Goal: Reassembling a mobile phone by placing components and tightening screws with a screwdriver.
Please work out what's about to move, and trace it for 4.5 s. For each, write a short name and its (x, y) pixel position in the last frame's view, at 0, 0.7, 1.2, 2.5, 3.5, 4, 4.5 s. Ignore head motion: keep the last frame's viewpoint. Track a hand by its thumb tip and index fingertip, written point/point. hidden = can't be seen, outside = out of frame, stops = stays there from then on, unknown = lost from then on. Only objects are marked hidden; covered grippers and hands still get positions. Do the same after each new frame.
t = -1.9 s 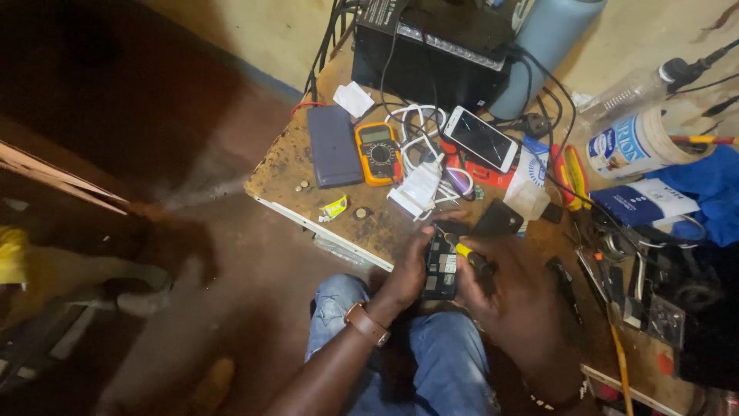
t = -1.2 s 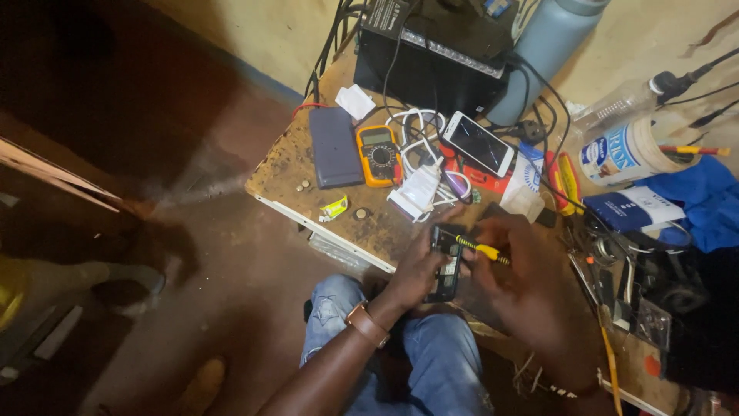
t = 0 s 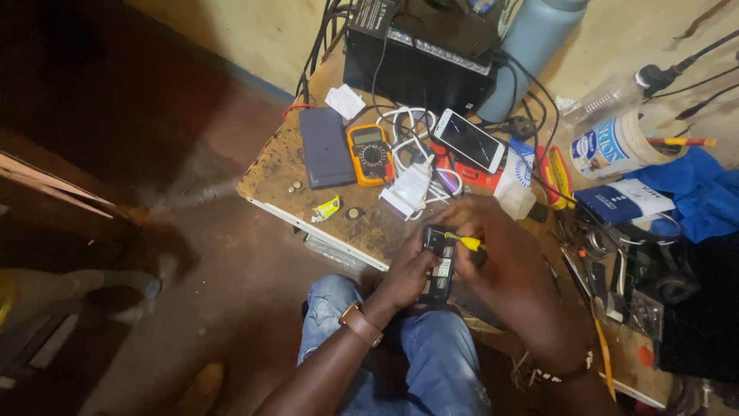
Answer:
left hand: (436, 260)/(451, 210) (438, 255)/(453, 210) (443, 263)/(454, 215) (436, 256)/(454, 208) (440, 234)/(450, 216) stops
right hand: (462, 247)/(446, 219) (458, 244)/(459, 213) (452, 230)/(466, 223) (456, 256)/(472, 217) (461, 246)/(456, 226) (454, 237)/(466, 220) (451, 250)/(455, 221)

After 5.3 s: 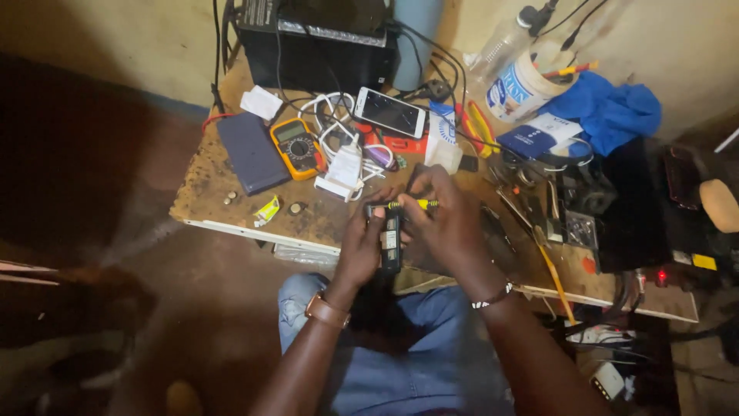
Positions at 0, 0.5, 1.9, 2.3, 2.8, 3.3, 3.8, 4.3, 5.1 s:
black phone with open back: (388, 238) (387, 237) (376, 223) (378, 222) (376, 221) (376, 222) (367, 235) stops
yellow and black screwdriver: (421, 205) (419, 207) (459, 215) (461, 218) (456, 214) (449, 210) (461, 211) (467, 214) (457, 235)
left hand: (373, 211)/(381, 192) (379, 206)/(385, 189) (373, 196)/(379, 189) (374, 197)/(382, 191) (373, 197)/(379, 189) (370, 197)/(378, 189) (344, 198)/(383, 201) (351, 195)/(392, 199) (343, 193)/(386, 196)
right hand: (403, 198)/(416, 188) (398, 199)/(408, 188) (473, 211)/(459, 211) (474, 215)/(463, 215) (468, 211)/(456, 210) (456, 212)/(446, 207) (474, 210)/(462, 206) (480, 213)/(466, 211) (468, 237)/(461, 231)

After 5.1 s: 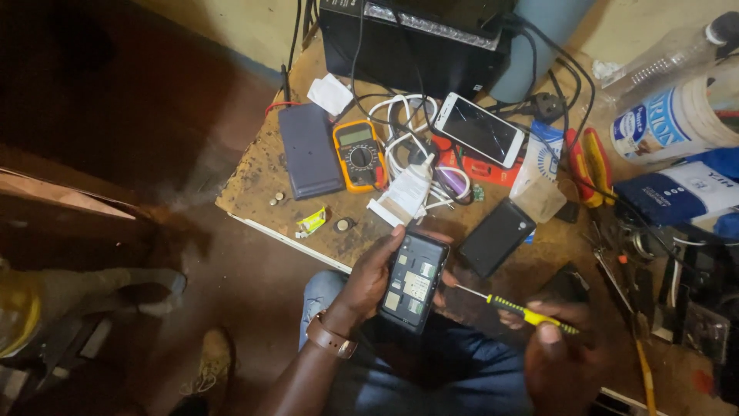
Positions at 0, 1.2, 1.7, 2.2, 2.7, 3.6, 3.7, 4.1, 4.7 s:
black phone with open back: (415, 281) (410, 258) (409, 259) (416, 264) (427, 278) (419, 269) (419, 268) (419, 264) (417, 258)
yellow and black screwdriver: (530, 315) (502, 352) (503, 348) (526, 340) (542, 325) (524, 323) (523, 323) (516, 324) (506, 346)
left hand: (398, 227)/(450, 241) (384, 225)/(437, 203) (384, 225)/(437, 203) (415, 242)/(448, 229) (448, 293)/(469, 251) (442, 277)/(457, 236) (442, 276)/(458, 235) (443, 273)/(454, 232) (390, 227)/(449, 221)
right hand: (545, 326)/(537, 310) (513, 366)/(507, 344) (513, 361)/(513, 342) (543, 352)/(538, 335) (563, 339)/(546, 315) (534, 336)/(534, 316) (534, 337)/(531, 317) (525, 338)/(528, 322) (518, 352)/(515, 340)

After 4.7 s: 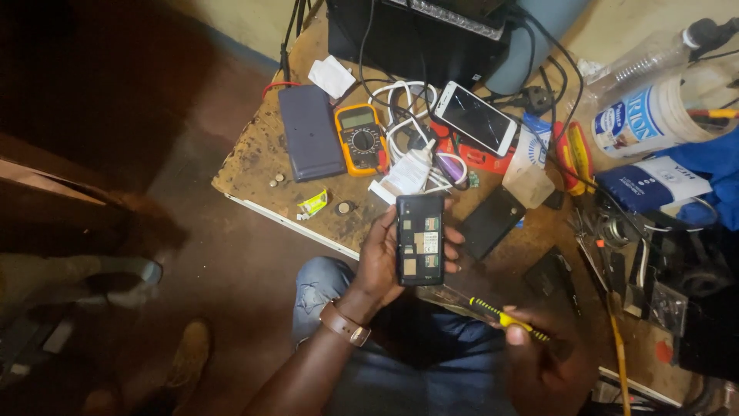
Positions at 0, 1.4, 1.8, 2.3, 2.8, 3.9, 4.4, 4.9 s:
yellow and black screwdriver: (507, 320) (482, 295) (484, 291) (494, 295) (494, 288) (484, 280) stops
left hand: (394, 209)/(451, 205) (442, 248)/(454, 214) (431, 260)/(464, 232) (426, 262)/(455, 233) (427, 260)/(456, 231) (426, 259)/(453, 228) stops
right hand: (519, 325)/(515, 315) (477, 303)/(472, 284) (477, 298)/(478, 273) (481, 285)/(488, 253) (478, 279)/(491, 268) (461, 287)/(480, 245) (470, 292)/(475, 254) (466, 288)/(474, 254)

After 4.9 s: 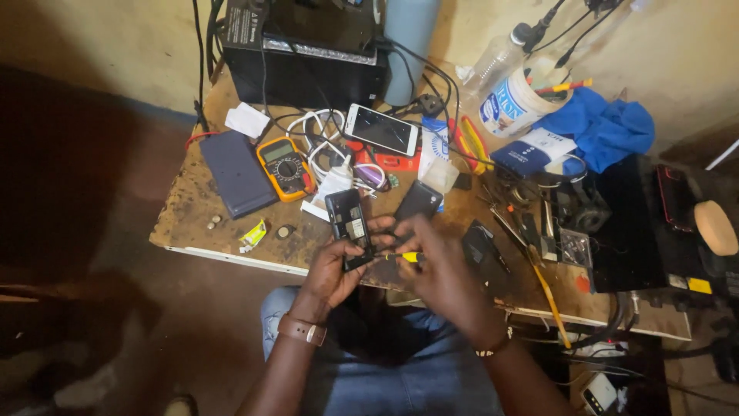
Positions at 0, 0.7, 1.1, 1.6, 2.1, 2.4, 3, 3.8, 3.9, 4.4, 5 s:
yellow and black screwdriver: (410, 257) (412, 254) (473, 246) (456, 233) (439, 228) (436, 227) (466, 243) (453, 245) (450, 245) (448, 243) (444, 246)
left hand: (360, 253)/(380, 221) (362, 252)/(384, 221) (361, 241)/(383, 222) (351, 220)/(376, 211) (350, 218)/(376, 213) (345, 218)/(370, 209) (328, 211)/(379, 201) (380, 238)/(379, 200) stops
right hand: (397, 269)/(396, 238) (393, 246)/(402, 235) (476, 254)/(469, 238) (467, 237)/(458, 225) (446, 231)/(439, 222) (444, 230)/(435, 221) (483, 246)/(472, 235) (469, 245)/(455, 237) (467, 245)/(453, 239) (462, 243)/(449, 237) (459, 249)/(449, 238)

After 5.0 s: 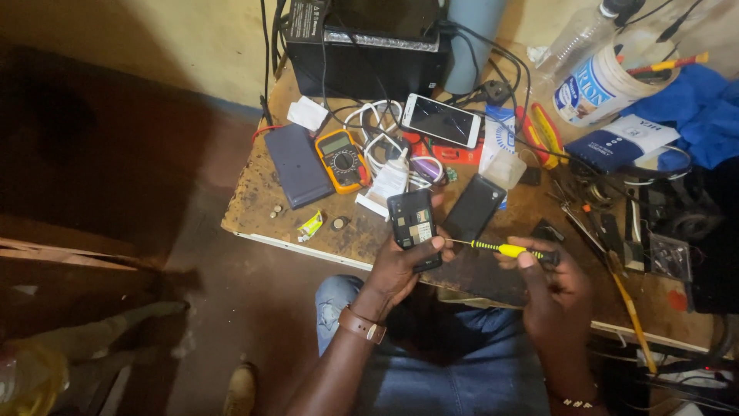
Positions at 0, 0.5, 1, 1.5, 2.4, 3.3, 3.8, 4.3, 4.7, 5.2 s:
yellow and black screwdriver: (509, 251) (501, 254) (504, 254) (473, 277) (457, 276) (443, 283) (431, 282) (444, 286) (441, 283) (436, 280)
left hand: (443, 242)/(439, 199) (442, 239)/(437, 195) (413, 216)/(437, 197) (365, 208)/(439, 196) stops
right hand: (527, 256)/(515, 243) (514, 261)/(506, 246) (517, 262)/(510, 246) (484, 286)/(476, 271) (465, 282)/(455, 271) (445, 294)/(444, 280) (432, 287)/(432, 252) (440, 294)/(428, 267) (432, 283)/(428, 279) (429, 290)/(418, 246)

